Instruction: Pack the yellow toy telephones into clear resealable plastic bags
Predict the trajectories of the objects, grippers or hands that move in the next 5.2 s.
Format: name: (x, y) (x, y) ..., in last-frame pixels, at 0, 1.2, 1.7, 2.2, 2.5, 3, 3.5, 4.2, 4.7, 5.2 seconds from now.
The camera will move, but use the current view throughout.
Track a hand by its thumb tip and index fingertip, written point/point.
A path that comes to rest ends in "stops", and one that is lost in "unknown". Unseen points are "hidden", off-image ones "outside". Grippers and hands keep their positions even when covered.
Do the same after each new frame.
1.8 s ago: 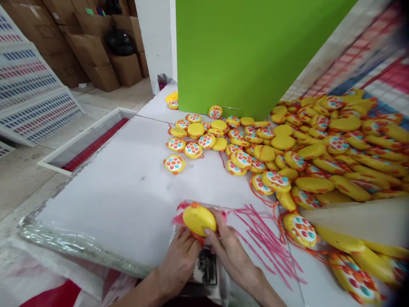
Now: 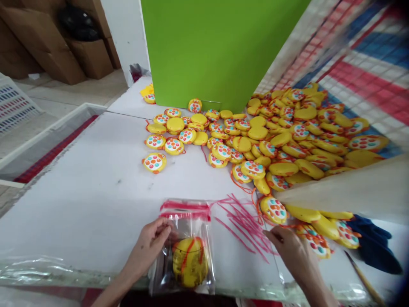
yellow toy telephone: (154, 162) (154, 162) (151, 162) (201, 188) (235, 199) (206, 233) (185, 215) (186, 236) (184, 264) (189, 268)
clear resealable plastic bag: hidden (182, 236) (182, 236) (182, 236) (182, 236) (184, 251) (187, 249) (180, 258) (183, 259) (185, 262)
right hand: (266, 229)/(268, 235) (208, 201)/(202, 201) (155, 173)/(145, 159) (205, 191)/(204, 179) (239, 202)/(242, 187) (213, 241)/(208, 218) (194, 225)/(193, 201) (195, 232)/(186, 222) (182, 224)/(179, 226) (195, 220)/(190, 224)

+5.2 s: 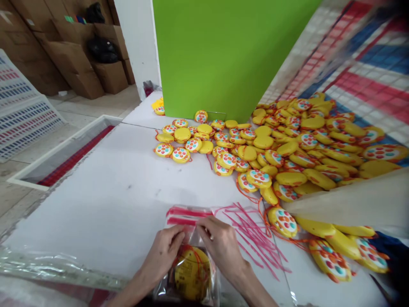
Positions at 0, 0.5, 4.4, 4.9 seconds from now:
yellow toy telephone: (181, 155) (181, 155) (184, 172) (196, 213)
left hand: (185, 232)/(189, 243) (183, 234)/(188, 240) (171, 203)/(166, 188) (189, 218)/(190, 210)
right hand: (199, 226)/(195, 230) (217, 224)/(214, 225) (185, 176)/(178, 164) (237, 209)/(232, 210)

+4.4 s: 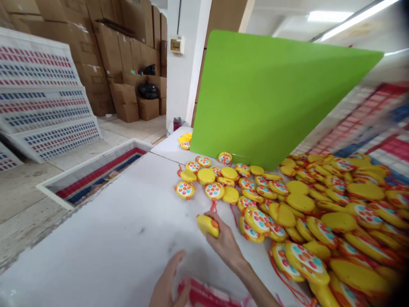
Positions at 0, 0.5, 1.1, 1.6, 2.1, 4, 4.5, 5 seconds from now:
yellow toy telephone: (208, 225) outside outside (241, 260) (275, 277) outside outside outside
left hand: (191, 274)/(185, 245) outside/(216, 298) outside outside (186, 263)/(188, 250) unknown
right hand: (210, 233)/(203, 215) outside outside (255, 251)/(248, 244) (282, 277)/(277, 264) outside unknown

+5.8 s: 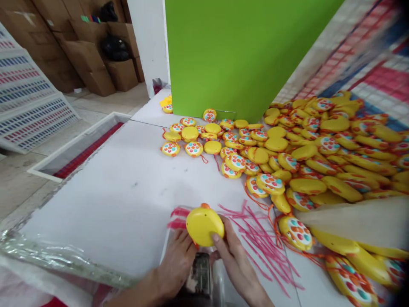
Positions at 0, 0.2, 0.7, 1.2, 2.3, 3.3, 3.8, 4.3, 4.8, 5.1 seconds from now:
yellow toy telephone: (204, 226) (194, 233) (195, 250) (189, 282) (194, 275) (185, 269) (99, 119) hidden hidden hidden
yellow toy telephone: (235, 161) (235, 161) (235, 161) (235, 161) (235, 161) (235, 161) (232, 162) (209, 188) (192, 229) (205, 213)
clear resealable plastic bag: (195, 264) (190, 264) (181, 271) (181, 280) (189, 268) (184, 262) (101, 116) hidden hidden hidden
clear resealable plastic bag: hidden hidden hidden hidden hidden hidden (198, 232) (198, 232) (198, 232) (191, 261)
left hand: (197, 250)/(203, 244) (194, 254)/(198, 257) (182, 229)/(184, 240) (185, 238)/(189, 247) (178, 235)/(179, 239) (164, 229)/(154, 234) (173, 229)/(181, 221) (185, 219)/(181, 197) (187, 236)/(189, 216) (189, 250)/(195, 240)
right hand: (217, 236)/(214, 216) (205, 243)/(201, 220) (211, 246)/(200, 232) (192, 238)/(187, 241) (232, 241)/(225, 236) (232, 249)/(224, 249) (235, 174)/(238, 156) (217, 193)/(211, 183) (192, 235)/(188, 222) (212, 220)/(214, 202)

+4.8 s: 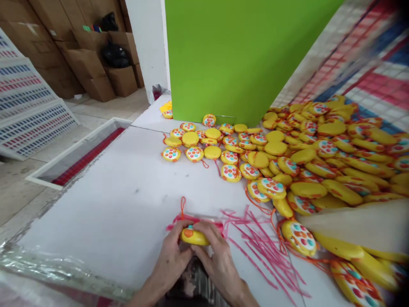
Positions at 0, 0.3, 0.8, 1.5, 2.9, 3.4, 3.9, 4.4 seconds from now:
yellow toy telephone: (195, 236) (208, 221) (217, 242) (202, 238) (198, 293) (199, 292) (198, 283) (199, 286)
clear resealable plastic bag: (195, 269) (195, 270) (194, 272) (195, 275) (192, 290) (196, 287) (193, 281) (194, 284)
left hand: (191, 244)/(192, 223) (192, 259)/(198, 248) (193, 257)/(198, 255) (202, 261)/(207, 257) (191, 247)/(194, 256) (191, 249)/(197, 259) (183, 248)/(185, 253) (185, 247)/(185, 253)
right hand: (196, 243)/(191, 230) (215, 227)/(216, 209) (230, 244)/(229, 227) (213, 250)/(212, 227) (200, 260)/(195, 261) (205, 240)/(201, 245) (286, 260)/(282, 252) (217, 245)/(217, 247)

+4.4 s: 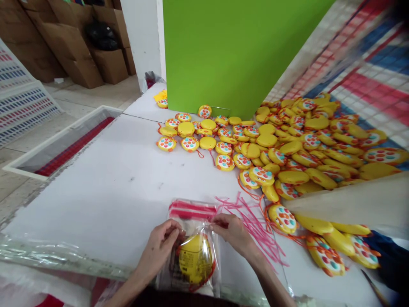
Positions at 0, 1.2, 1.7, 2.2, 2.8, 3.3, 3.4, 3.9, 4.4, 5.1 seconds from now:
yellow toy telephone: (224, 162) (224, 162) (224, 162) (217, 176) (200, 205) (213, 209) (215, 213) (213, 213) (204, 225) (193, 263)
clear resealable plastic bag: hidden (194, 217) (194, 217) (194, 217) (194, 217) (193, 244) (192, 244) (191, 249) (191, 250) (189, 257)
right hand: (211, 226)/(211, 228) (266, 222)/(264, 207) (227, 168)/(223, 161) (220, 180)/(214, 164) (204, 210)/(202, 198) (224, 206)/(220, 199) (226, 210)/(222, 203) (224, 219)/(221, 202) (216, 235)/(212, 216) (200, 226)/(195, 229)

